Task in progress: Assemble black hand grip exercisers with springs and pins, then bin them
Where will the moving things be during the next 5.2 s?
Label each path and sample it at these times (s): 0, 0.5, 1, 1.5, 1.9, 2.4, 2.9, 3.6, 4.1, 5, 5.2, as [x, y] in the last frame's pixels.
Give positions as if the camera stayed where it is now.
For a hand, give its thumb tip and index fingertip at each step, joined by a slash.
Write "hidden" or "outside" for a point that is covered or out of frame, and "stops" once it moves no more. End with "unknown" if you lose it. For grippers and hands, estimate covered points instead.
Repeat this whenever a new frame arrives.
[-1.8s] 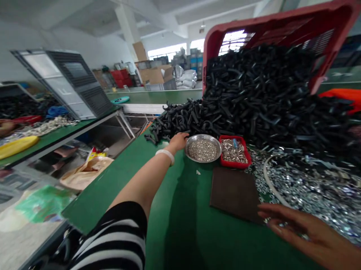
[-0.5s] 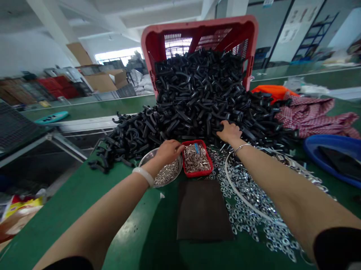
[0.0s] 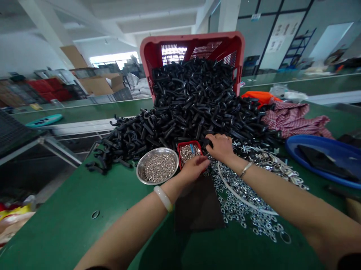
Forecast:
black plastic grip handle: [208, 143] [213, 156] [201, 191] [226, 190] [244, 202] [220, 187] [205, 191] [204, 196] [204, 196] [206, 220] [203, 223]
metal coil spring: hidden hidden hidden [285, 161] [283, 193] [256, 187] [224, 190] [224, 194] [221, 193] [212, 190] [209, 194]
left hand: [208, 160]/[209, 159] [213, 162]/[201, 154] [211, 195]/[207, 196] [228, 197]/[228, 196] [240, 201]/[242, 200] [233, 187]/[234, 188] [220, 192]/[214, 191] [221, 196]/[215, 195] [220, 196]/[213, 194] [216, 204]/[213, 204] [219, 210]/[214, 209]
right hand: [208, 144]/[208, 137] [219, 165]/[214, 153] [279, 177]/[272, 170] [284, 164]/[279, 160] [285, 191]/[279, 188] [258, 197]/[252, 181] [225, 188]/[225, 184] [226, 185]/[228, 190] [223, 184]/[224, 189] [206, 193]/[208, 189] [206, 189]/[210, 190]

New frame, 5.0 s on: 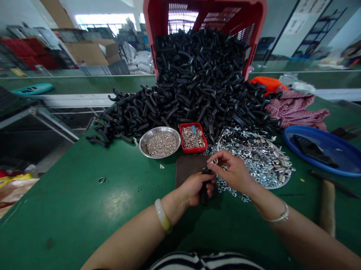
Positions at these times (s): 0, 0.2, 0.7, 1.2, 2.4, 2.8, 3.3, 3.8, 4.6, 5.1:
black plastic grip handle: [204, 187] [202, 189] [200, 179] [199, 177] [198, 180] [196, 179] [196, 178] [194, 178] [192, 166] [192, 170]
metal coil spring: [214, 163] [210, 167] [202, 158] [201, 159] [197, 158] [196, 157] [194, 157] [195, 156] [195, 153] [193, 156]
small metal pin: hidden hidden hidden hidden hidden hidden hidden [230, 134] [196, 169] [195, 175]
left hand: [215, 175]/[212, 176] [217, 180]/[213, 179] [204, 166]/[208, 164] [200, 159]/[206, 164] [201, 159]/[203, 165] [200, 158]/[202, 166] [202, 159]/[203, 163] [200, 158]/[201, 165] [194, 169]/[198, 168] [191, 175]/[196, 173]
right hand: [208, 165]/[210, 162] [207, 162]/[211, 164] [232, 146]/[231, 147] [229, 147]/[227, 147] [200, 168]/[205, 164] [201, 166]/[204, 163] [204, 158]/[209, 158] [232, 135]/[231, 132] [202, 186]/[193, 179] [203, 192]/[194, 188]

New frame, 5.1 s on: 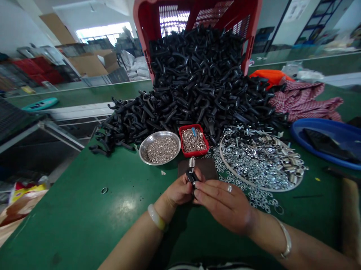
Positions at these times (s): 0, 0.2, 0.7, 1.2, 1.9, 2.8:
black plastic grip handle: [192, 178] [196, 173] [196, 172] [196, 173] [197, 176] [193, 174]
metal coil spring: [192, 163] [187, 161] [191, 161] [191, 164] [195, 164] [207, 171]
small metal pin: [195, 184] [201, 177] [202, 171] [202, 172] [201, 179] [197, 177]
left hand: [190, 186]/[197, 181] [198, 175]/[200, 173] [201, 168]/[197, 170] [201, 167]/[196, 172] [210, 185]/[199, 176] [198, 187]/[198, 166]
right hand: [204, 203]/[194, 200] [207, 183]/[204, 176] [206, 165]/[209, 184] [204, 168]/[206, 175] [205, 172]/[208, 189] [211, 173]/[204, 168]

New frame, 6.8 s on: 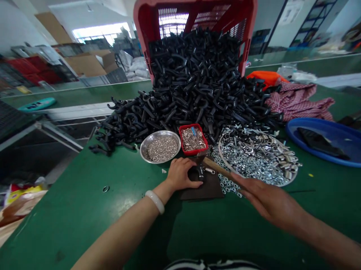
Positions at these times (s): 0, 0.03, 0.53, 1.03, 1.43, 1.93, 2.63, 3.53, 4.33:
black plastic grip handle: [195, 173] [195, 173] [197, 171] [210, 165] [216, 169] [225, 172] [206, 169] [206, 179] [203, 171]
metal coil spring: [209, 170] [209, 170] [208, 169] [214, 158] [223, 159] [234, 159] [215, 153] [208, 164] hidden
black plastic grip handle: hidden hidden hidden hidden hidden [165, 113] [192, 148] [199, 161] [199, 159]
wooden-handled hammer: [226, 173] [226, 170] [277, 178] hidden hidden hidden [333, 201] stops
left hand: [202, 184]/[196, 166] [202, 184]/[196, 166] [202, 181]/[195, 165] [223, 182]/[205, 159] [178, 134]/[175, 134] [168, 113]/[165, 110] [195, 146]/[200, 155] [198, 155]/[202, 164] [216, 183]/[196, 151]
right hand: [246, 192]/[232, 174] [247, 192]/[234, 173] [276, 194]/[282, 171] [274, 177]/[278, 163] [219, 153]/[222, 158] [226, 158]/[227, 162] [208, 154]/[212, 155] [200, 165]/[201, 170] [203, 156]/[198, 160]

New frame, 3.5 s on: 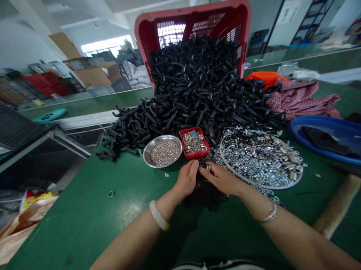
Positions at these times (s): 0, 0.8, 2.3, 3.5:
black plastic grip handle: [208, 182] [205, 175] [195, 183] [195, 183]
black plastic grip handle: [199, 165] [200, 162] [190, 169] [196, 171]
left hand: [198, 158]/[202, 167] [217, 186]/[197, 155] [191, 143]/[189, 144] [199, 169]/[198, 169]
right hand: [200, 168]/[202, 173] [203, 160]/[198, 163] [212, 166]/[212, 168] [217, 175]/[210, 166]

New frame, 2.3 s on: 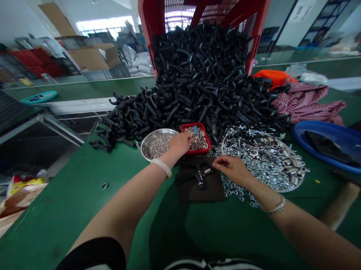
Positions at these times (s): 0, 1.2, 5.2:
left hand: [193, 139]/[190, 140] [199, 166]/[199, 167] [195, 151]/[194, 171]
right hand: [214, 165]/[213, 166] [218, 175]/[211, 165] [208, 167]/[206, 165]

